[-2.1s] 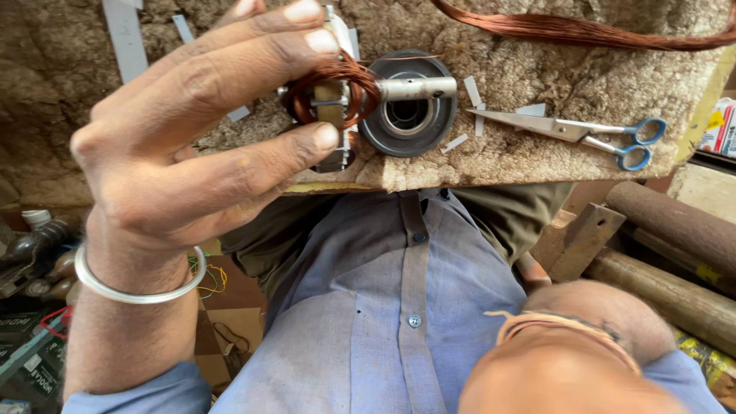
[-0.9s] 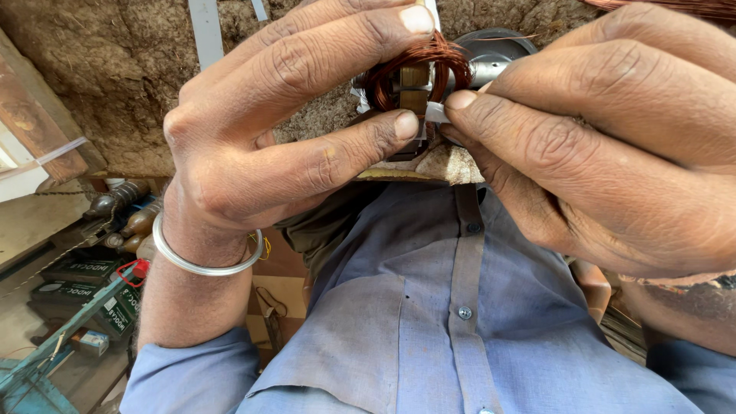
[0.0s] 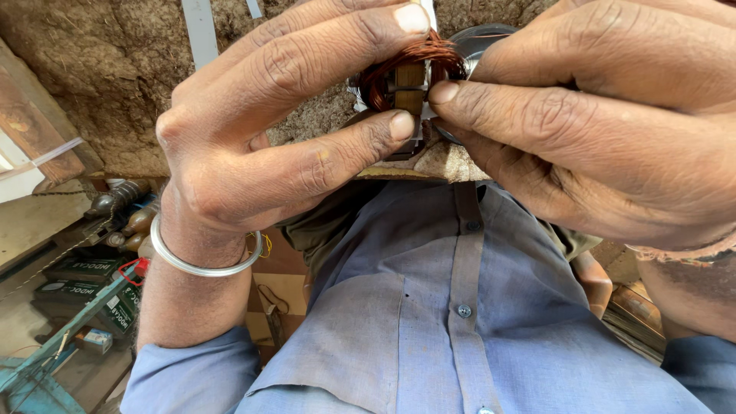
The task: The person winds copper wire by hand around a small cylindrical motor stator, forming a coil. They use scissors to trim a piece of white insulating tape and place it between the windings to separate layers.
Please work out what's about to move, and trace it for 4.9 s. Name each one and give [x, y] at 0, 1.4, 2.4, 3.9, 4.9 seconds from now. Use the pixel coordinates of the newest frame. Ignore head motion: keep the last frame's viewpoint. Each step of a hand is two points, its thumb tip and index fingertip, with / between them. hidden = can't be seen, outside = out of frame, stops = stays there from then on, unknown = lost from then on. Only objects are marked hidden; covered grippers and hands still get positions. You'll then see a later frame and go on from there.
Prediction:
left hand: [394, 134]/[408, 110] [385, 145]/[398, 126] [382, 150]/[399, 126] [412, 151]/[338, 37] [400, 164]/[336, 24]
right hand: [452, 118]/[443, 98] [474, 128]/[458, 102] [482, 120]/[469, 107] [475, 119]/[469, 109] [475, 105]/[461, 88]

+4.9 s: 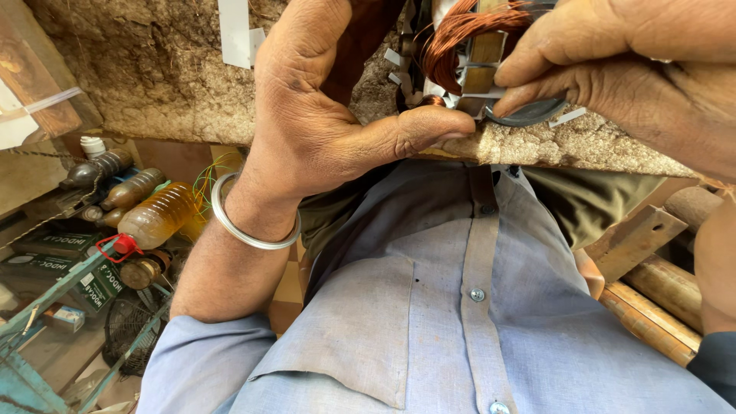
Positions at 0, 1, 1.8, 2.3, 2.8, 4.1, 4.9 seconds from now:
motor stator with copper coils and metal shaft: [481, 55] [484, 52] [483, 47] [493, 42] [488, 40] [475, 64] [477, 65]
left hand: [445, 140]/outside [466, 132]/outside [467, 132]/outside [464, 131]/outside [455, 106]/outside [447, 130]/[390, 1] [471, 131]/[439, 94]
right hand: [529, 84]/[516, 65] [542, 88]/[520, 66] [512, 107]/[522, 91] [520, 93]/[530, 83] [531, 75]/[540, 65] [508, 115]/[510, 102] [506, 129]/[529, 110]

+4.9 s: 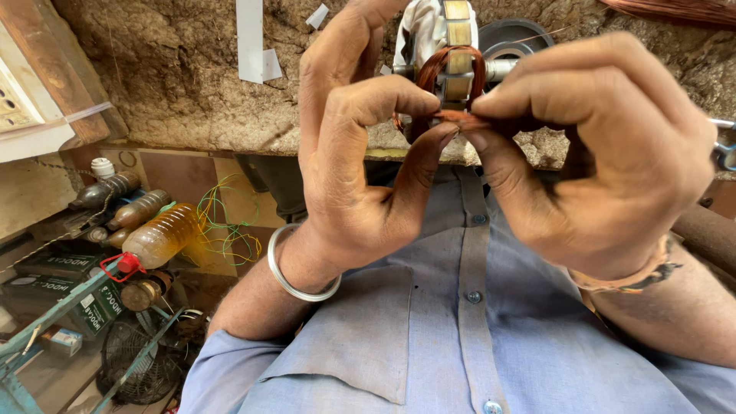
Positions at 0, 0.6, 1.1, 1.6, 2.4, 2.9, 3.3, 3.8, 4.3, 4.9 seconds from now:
motor stator with copper coils and metal shaft: [455, 69] [453, 79] [452, 80] [457, 82] [445, 94] [443, 104] [449, 104] [445, 84] [451, 54] [458, 19]
left hand: [454, 126]/[424, 92] [456, 134]/[449, 92] [459, 135]/[449, 103] [442, 156]/[439, 132] [409, 165]/[442, 150] [430, 154]/[443, 133] [445, 122]/[450, 88] [451, 82]/[435, 69] [458, 49]/[430, 44] [456, 55]/outside
right hand: [485, 126]/[502, 106] [504, 130]/[525, 120] [503, 123]/[525, 109] [498, 119]/[516, 109] [480, 126]/[496, 86] [475, 122]/[494, 95] [466, 130]/[488, 89] [477, 86]/[497, 51] [473, 81]/[497, 53] [478, 63]/[509, 32]

